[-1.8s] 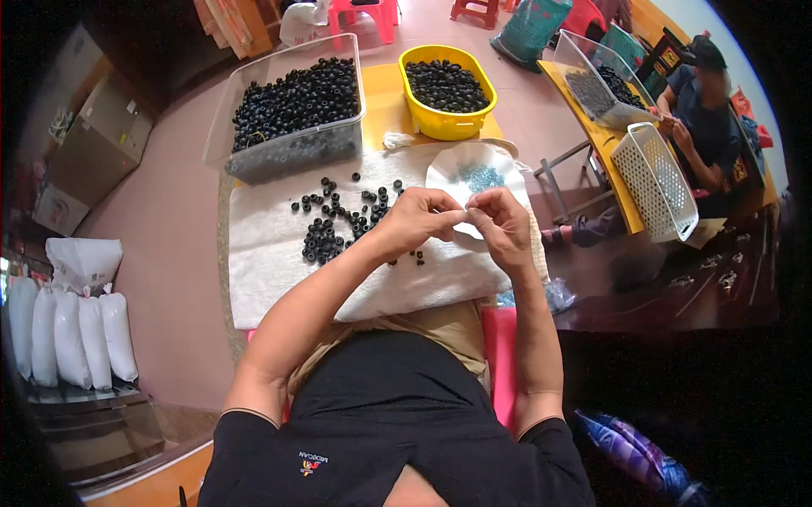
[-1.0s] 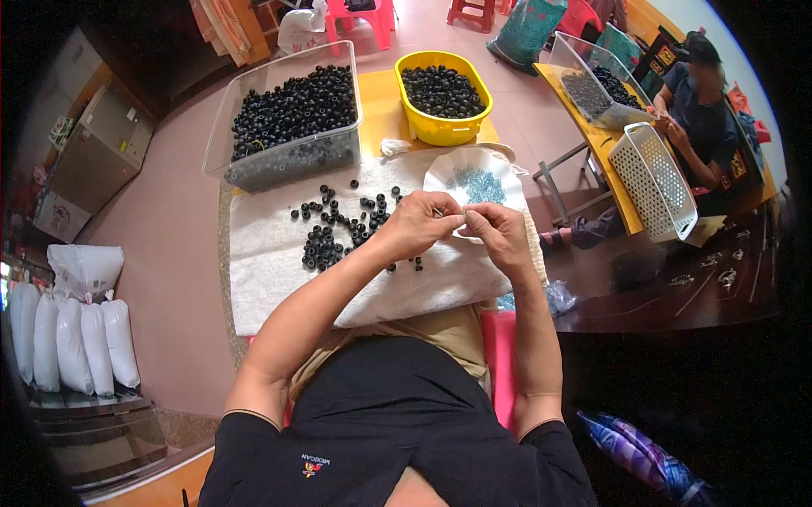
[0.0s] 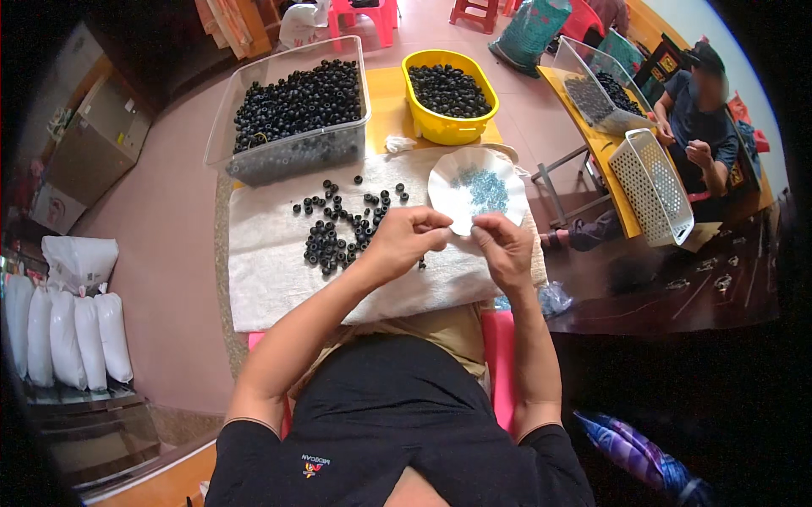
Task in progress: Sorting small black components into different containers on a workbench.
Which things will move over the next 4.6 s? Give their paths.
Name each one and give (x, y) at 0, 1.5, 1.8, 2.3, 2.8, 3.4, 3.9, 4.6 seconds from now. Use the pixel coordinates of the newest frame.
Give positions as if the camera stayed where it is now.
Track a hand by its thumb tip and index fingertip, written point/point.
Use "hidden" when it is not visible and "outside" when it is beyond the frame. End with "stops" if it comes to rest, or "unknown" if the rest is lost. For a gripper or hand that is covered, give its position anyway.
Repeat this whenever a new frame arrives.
small black bead: (421, 257) (421, 257) (421, 257) (420, 257) (426, 254) (428, 265) (411, 286) (414, 287)
left hand: (449, 233)/(448, 228) (407, 294)/(408, 290) (403, 290)/(405, 286) (401, 290)/(402, 282) (400, 289)/(402, 283) (401, 289)/(404, 284) (405, 293)/(410, 284) (407, 293)/(411, 284)
right hand: (475, 231)/(471, 223) (417, 300)/(416, 291) (431, 277)/(427, 266) (434, 259)/(430, 254) (438, 259)/(432, 252) (434, 270)/(431, 262) (420, 291)/(415, 283) (424, 290)/(422, 281)

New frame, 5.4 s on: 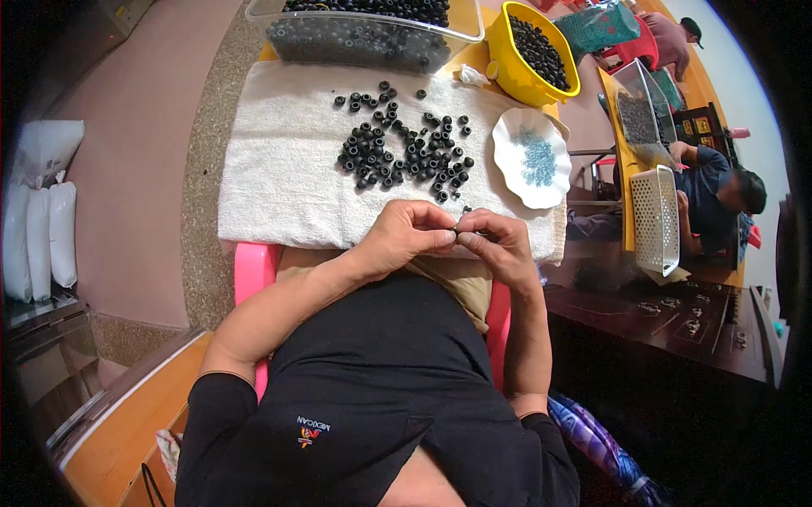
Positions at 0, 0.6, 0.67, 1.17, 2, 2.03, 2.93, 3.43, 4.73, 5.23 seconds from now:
small black bead: (457, 233) (455, 219) (454, 217) (456, 216) (455, 222) (455, 222) (465, 214) hidden hidden hidden
left hand: (450, 234)/(454, 226) (447, 226)/(450, 219) (447, 224)/(449, 217) stops
right hand: (461, 238)/(460, 233) (457, 233)/(464, 216) (453, 236)/(463, 215) (449, 222)/(469, 202) (453, 227)/(465, 198) (452, 228)/(464, 199) (464, 218)/(471, 200) (534, 111)/(536, 96) (467, 195)/(469, 184) (469, 195)/(472, 182)

